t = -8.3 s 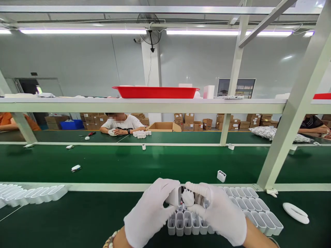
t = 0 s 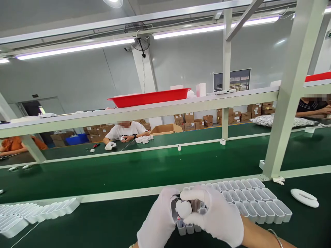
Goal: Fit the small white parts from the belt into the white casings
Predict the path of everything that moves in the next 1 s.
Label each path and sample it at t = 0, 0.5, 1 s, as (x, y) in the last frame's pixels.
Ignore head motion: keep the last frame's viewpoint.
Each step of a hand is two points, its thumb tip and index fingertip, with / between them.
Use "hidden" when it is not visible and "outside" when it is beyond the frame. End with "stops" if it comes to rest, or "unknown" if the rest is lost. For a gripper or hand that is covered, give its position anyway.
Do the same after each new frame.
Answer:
left hand: (185, 207)/(177, 211) (185, 210)/(178, 212) (181, 217)/(180, 220)
right hand: (186, 218)/(180, 211) (188, 216)/(183, 212) (191, 218)/(187, 220)

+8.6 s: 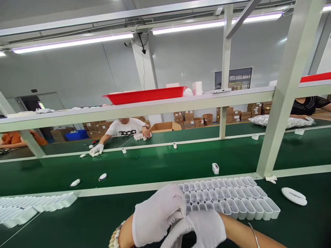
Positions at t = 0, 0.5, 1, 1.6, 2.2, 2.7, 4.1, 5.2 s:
white plastic casing: hidden hidden hidden hidden hidden hidden (164, 185) (175, 188)
right hand: outside (206, 166)/(185, 163) (191, 176)/(185, 184) (168, 230)/(167, 243) outside outside unknown

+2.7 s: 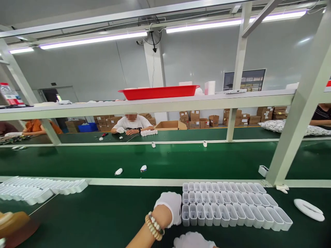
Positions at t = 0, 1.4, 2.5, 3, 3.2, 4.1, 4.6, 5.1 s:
white plastic casing: hidden (165, 182) (182, 184) (183, 187) (183, 188) (197, 198) (201, 200) (192, 183)
small white part: (143, 168) hidden (193, 166) (193, 162) (196, 164) hidden hidden (200, 177)
left hand: (176, 220)/(179, 212) (173, 183)/(173, 181) (176, 189)/(188, 181) (176, 194)/(189, 187) (179, 196)/(192, 188) (201, 211)/(200, 196) (202, 212)/(202, 198) (192, 189)/(195, 179)

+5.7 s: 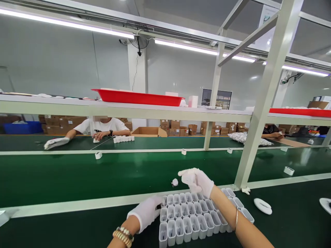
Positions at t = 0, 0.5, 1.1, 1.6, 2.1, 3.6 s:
white plastic casing: (163, 200) (158, 196) (163, 193) (170, 203) (170, 203) (171, 207)
small white part: (175, 183) (175, 183) (186, 179) (196, 195) (191, 198) (193, 200)
left hand: (160, 210)/(165, 209) (160, 198)/(159, 200) (156, 197)/(167, 185) (165, 206)/(177, 193) (164, 208)/(177, 191) (165, 210)/(181, 193)

